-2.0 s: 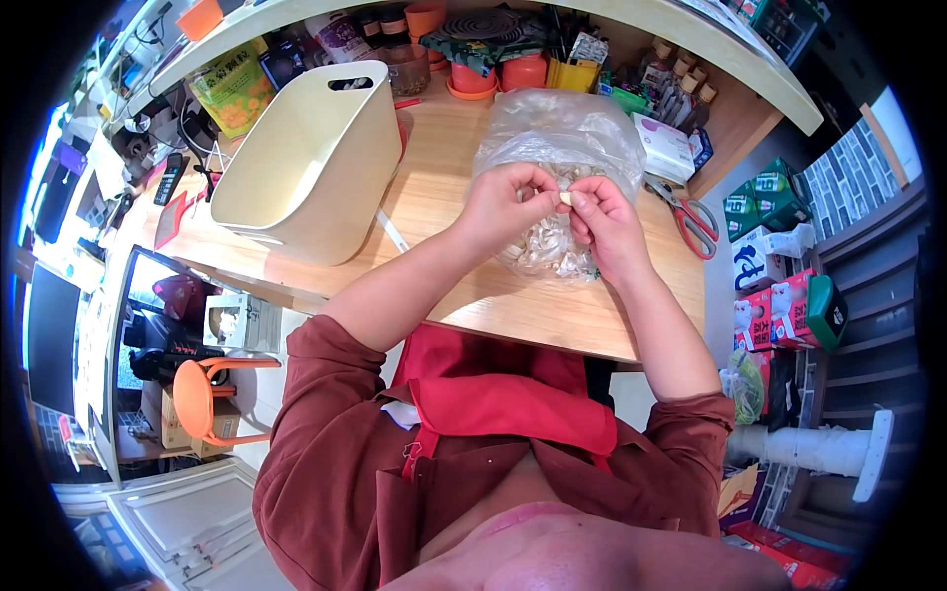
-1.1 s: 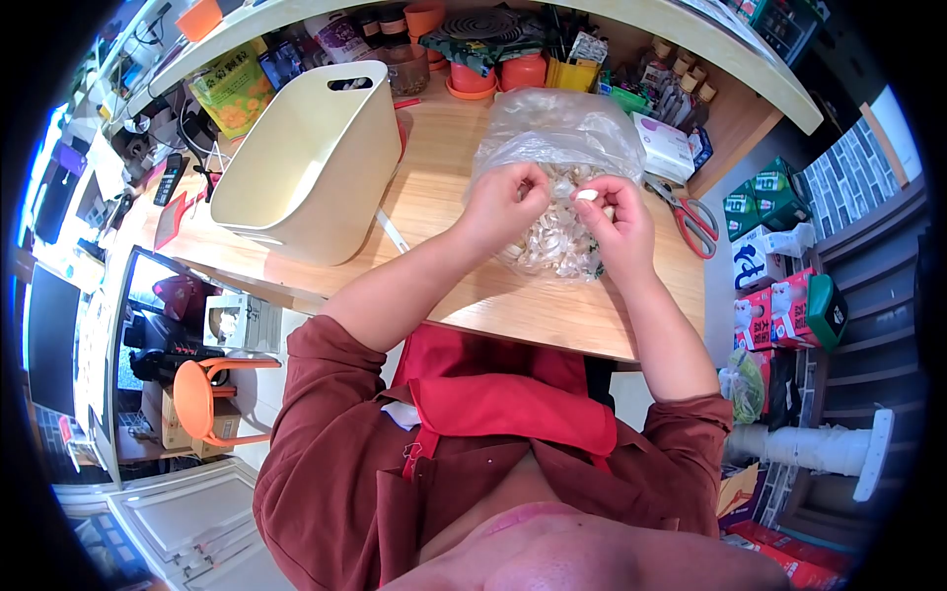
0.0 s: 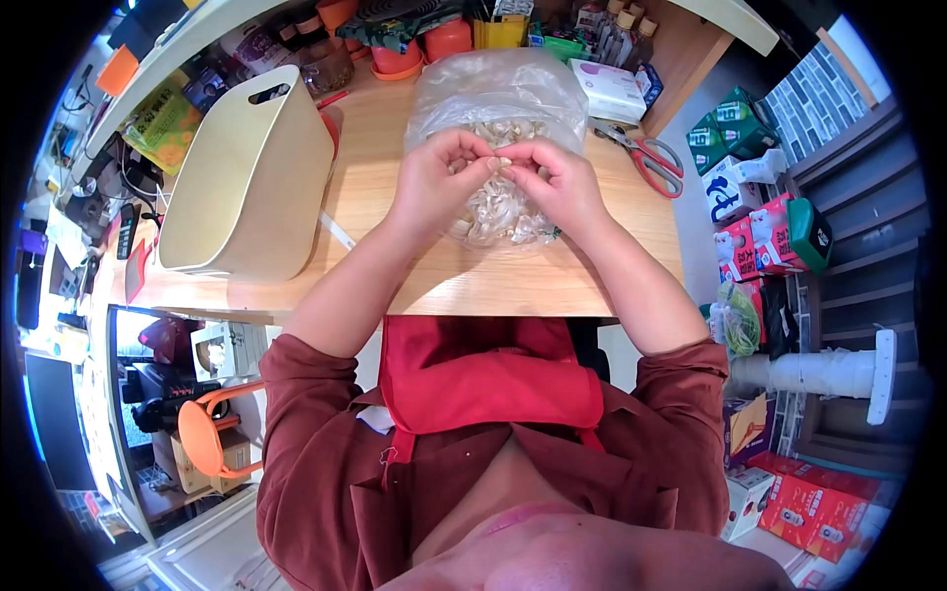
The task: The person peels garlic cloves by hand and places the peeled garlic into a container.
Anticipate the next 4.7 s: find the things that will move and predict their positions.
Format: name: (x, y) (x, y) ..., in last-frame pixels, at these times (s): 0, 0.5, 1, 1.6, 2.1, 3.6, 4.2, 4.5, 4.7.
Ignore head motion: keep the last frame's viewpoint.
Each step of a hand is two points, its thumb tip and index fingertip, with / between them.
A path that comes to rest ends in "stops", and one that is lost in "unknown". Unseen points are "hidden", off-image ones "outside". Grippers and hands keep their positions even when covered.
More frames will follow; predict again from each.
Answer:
right hand: (504, 174)/(502, 155) (507, 175)/(502, 159) (506, 178)/(501, 165) (509, 173)/(502, 157) (503, 177)/(502, 162) (523, 153)/(511, 147) (515, 163)/(503, 148) (506, 174)/(498, 154) (504, 176)/(496, 154)

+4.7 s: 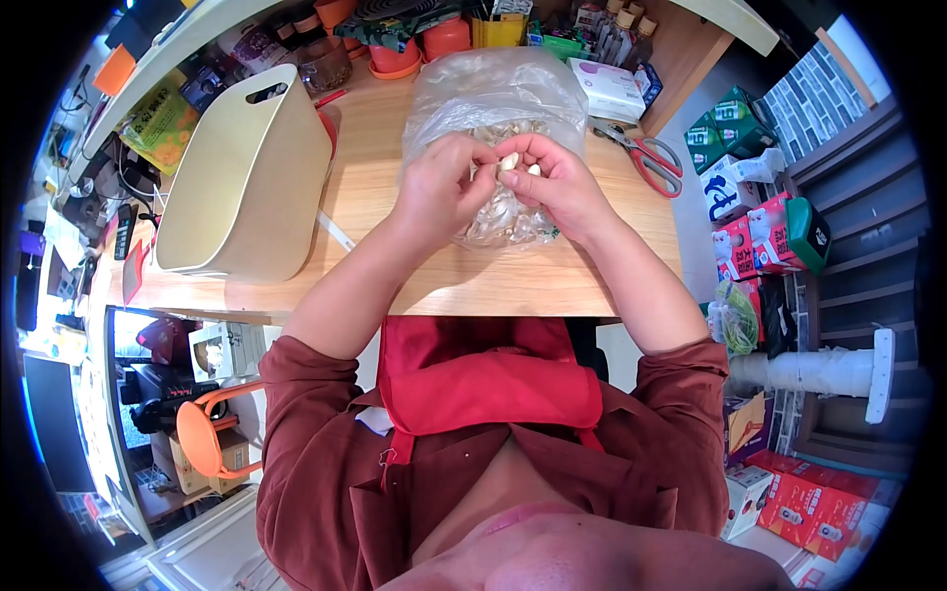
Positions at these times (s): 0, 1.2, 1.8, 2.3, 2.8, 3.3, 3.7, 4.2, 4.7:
left hand: (491, 169)/(489, 162) (493, 168)/(492, 150) (497, 167)/(494, 153) (497, 168)/(494, 157) (492, 162)/(485, 158) (481, 165)/(476, 160) (478, 165)/(487, 142) (480, 172)/(499, 137) (499, 181)/(509, 136)
right hand: (504, 175)/(496, 153) (502, 183)/(495, 151) (507, 179)/(498, 146) (504, 182)/(495, 148) (506, 177)/(499, 145) (508, 175)/(505, 146) (508, 166)/(512, 161) (528, 170)/(516, 157) (494, 182)/(494, 171)

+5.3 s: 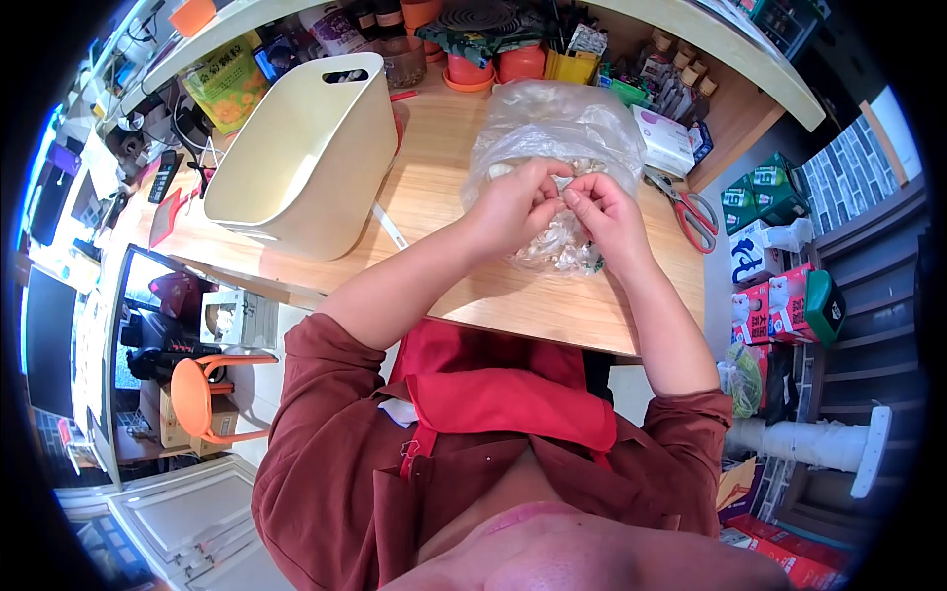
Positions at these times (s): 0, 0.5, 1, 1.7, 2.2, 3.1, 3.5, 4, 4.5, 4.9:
left hand: (552, 205)/(562, 174) (561, 202)/(564, 172) (556, 195)/(557, 189) (557, 196)/(554, 197) (550, 186)/(552, 174) (560, 192)/(562, 191) stops

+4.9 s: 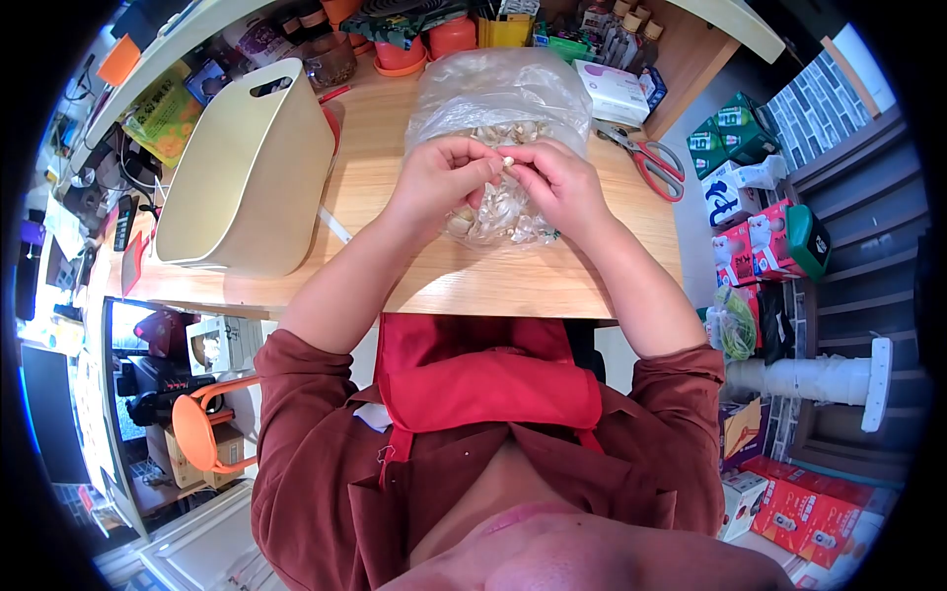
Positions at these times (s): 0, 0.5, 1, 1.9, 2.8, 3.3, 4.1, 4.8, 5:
right hand: (513, 173)/(505, 155) (511, 173)/(506, 156) (506, 177)/(502, 159) (525, 149)/(509, 140) (509, 168)/(506, 157) stops

